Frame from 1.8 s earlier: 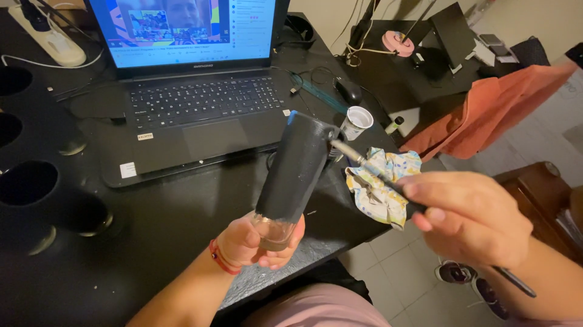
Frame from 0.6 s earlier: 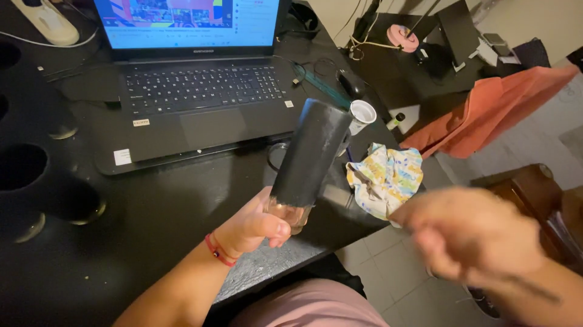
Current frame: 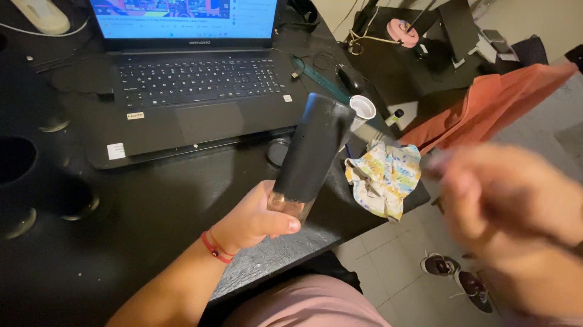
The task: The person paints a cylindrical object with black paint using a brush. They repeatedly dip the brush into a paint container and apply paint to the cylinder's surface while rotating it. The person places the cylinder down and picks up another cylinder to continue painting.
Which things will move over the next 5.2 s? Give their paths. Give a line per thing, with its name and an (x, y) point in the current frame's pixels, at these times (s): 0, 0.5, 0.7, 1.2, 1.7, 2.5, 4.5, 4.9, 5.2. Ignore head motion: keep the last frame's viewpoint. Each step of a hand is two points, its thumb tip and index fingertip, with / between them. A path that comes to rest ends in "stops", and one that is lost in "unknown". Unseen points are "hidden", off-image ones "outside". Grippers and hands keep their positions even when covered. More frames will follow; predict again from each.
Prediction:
tall glass painted black: (310, 159) (311, 151) (309, 150) (309, 147) (308, 146) (294, 145) (294, 158) (260, 170) (261, 181)
black-handled paintbrush: (451, 173) (398, 242) (413, 223) (409, 237) (402, 238) (399, 219) hidden (418, 195) (410, 189)
left hand: (295, 226)/(303, 213) (296, 221)/(310, 203) (293, 219)/(306, 205) (283, 222)/(308, 195) (291, 218)/(301, 201) (276, 222)/(298, 217) (295, 225)/(299, 204) (257, 212)/(238, 177) (248, 216)/(233, 180)
right hand: (447, 179)/(439, 191) (394, 241)/(413, 246) (411, 222)/(419, 225) (411, 248)/(397, 218) (381, 244)/(390, 232) (390, 218)/(407, 221) unknown

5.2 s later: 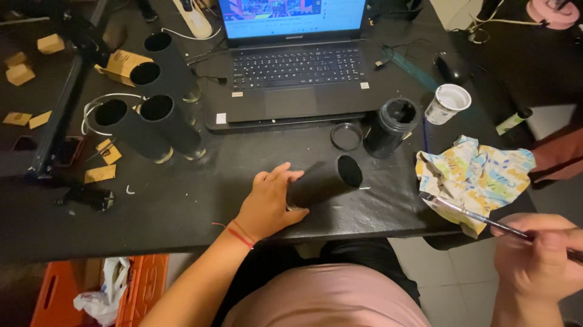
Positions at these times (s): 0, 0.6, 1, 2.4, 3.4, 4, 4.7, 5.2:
tall glass painted black: (323, 182) (288, 161) (296, 157) (297, 150) (344, 126) (335, 120) (363, 141) (376, 141)
black-handled paintbrush: (506, 229) (506, 218) (512, 213) (497, 218) (525, 231) (560, 186) (456, 129) (438, 130)
left hand: (305, 212)/(297, 175) (296, 201)/(276, 172) (300, 202)/(278, 172) (304, 197)/(287, 173) (324, 196)/(347, 182) (338, 188)/(336, 170) (353, 211)/(341, 190) (361, 207)/(339, 188)
right hand: (543, 232)/(541, 244) (563, 231)/(536, 229) (563, 224)/(536, 223) (529, 219)/(521, 225) (577, 246)/(547, 240) outside (427, 132)/(443, 133) (415, 136)/(427, 137)

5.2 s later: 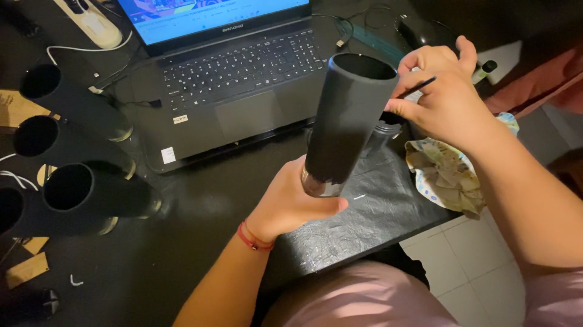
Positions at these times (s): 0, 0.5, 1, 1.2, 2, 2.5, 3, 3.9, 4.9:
tall glass painted black: (347, 124) (331, 118) (323, 123) (329, 125) (333, 119) (334, 116) (340, 119) (348, 121) (359, 126)
black-handled paintbrush: (405, 94) (409, 86) (521, 68) (514, 92) (415, 151) (443, 199) (464, 166) (466, 153) (467, 208)
left hand: (346, 203)/(318, 185) (333, 198)/(305, 183) (336, 202)/(313, 200) (346, 201)/(316, 202) (351, 187)/(323, 193) (346, 184)/(333, 180) (342, 188)/(329, 184) (346, 190)/(328, 187) (359, 200)/(342, 190)
right hand: (383, 106)/(395, 104) (384, 97)/(400, 95) (561, 41)/(556, 55) (573, 73)/(560, 89) (430, 167)/(430, 152) (441, 217)/(438, 198) (471, 184)/(464, 174) (463, 173)/(462, 162) (465, 205)/(467, 201)

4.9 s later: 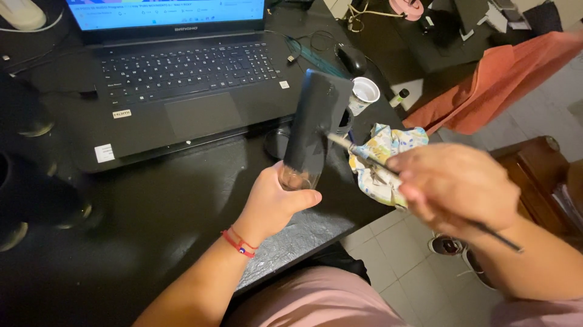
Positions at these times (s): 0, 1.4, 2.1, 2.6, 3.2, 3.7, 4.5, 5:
black-handled paintbrush: (410, 184) (468, 132) (491, 97) (475, 129) (415, 190) (420, 167) (403, 197) (411, 199)
right hand: (409, 182)/(410, 179) (481, 141)/(476, 132) (483, 104)/(497, 98) (479, 130)/(480, 126) (417, 206)/(400, 194) (403, 176)/(406, 170) (401, 195)/(401, 195) (400, 202)/(397, 196)

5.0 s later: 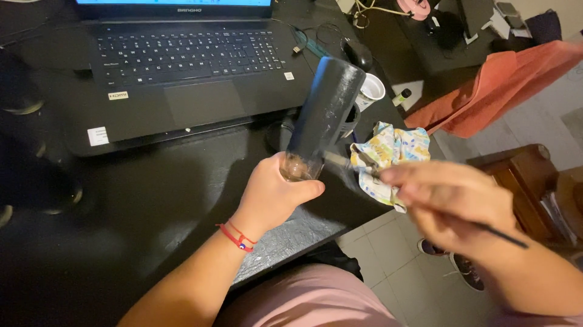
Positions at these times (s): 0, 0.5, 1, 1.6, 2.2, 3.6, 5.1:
tall glass painted black: (322, 118) (323, 117) (327, 124) (325, 121) (322, 123) (328, 126) (277, 92)
black-handled paintbrush: (414, 196) (435, 152) (466, 132) (448, 150) (372, 221) (520, 101) (383, 86)
left hand: (319, 187)/(308, 179) (319, 187)/(304, 183) (321, 194)/(310, 187) (315, 189)/(302, 183) (305, 179)/(284, 175) (309, 183)/(290, 180) (295, 169)/(271, 167)
right hand: (403, 198)/(400, 192) (422, 162)/(432, 155) (456, 135)/(474, 137) (454, 163)/(448, 165) (370, 223)/(373, 220) (519, 111)/(556, 113) (367, 87)/(380, 87)

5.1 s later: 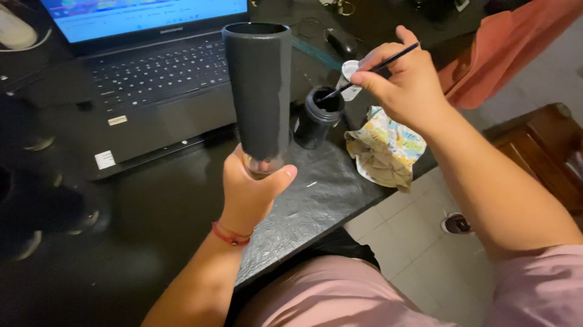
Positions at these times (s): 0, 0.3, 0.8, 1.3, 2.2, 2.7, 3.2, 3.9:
tall glass painted black: (261, 98) (266, 105) (261, 107) (255, 115) (263, 122) (258, 124) (267, 128) (261, 120)
black-handled paintbrush: (366, 74) (350, 83) (347, 83) (432, 60) (364, 93) (369, 139) (411, 120) (416, 155)
left hand: (290, 170)/(265, 172) (293, 178)/(276, 173) (284, 182)/(262, 187) (282, 180)/(291, 185) (241, 199)/(284, 203) (234, 201)/(277, 209) (240, 205)/(281, 211) (235, 197)/(281, 204)
right hand: (351, 78)/(364, 76) (331, 95)/(340, 95) (331, 95)/(341, 95) (459, 37)/(453, 53) (395, 94)/(386, 89) (391, 150)/(383, 141) (430, 130)/(423, 122) (404, 148)/(396, 155)

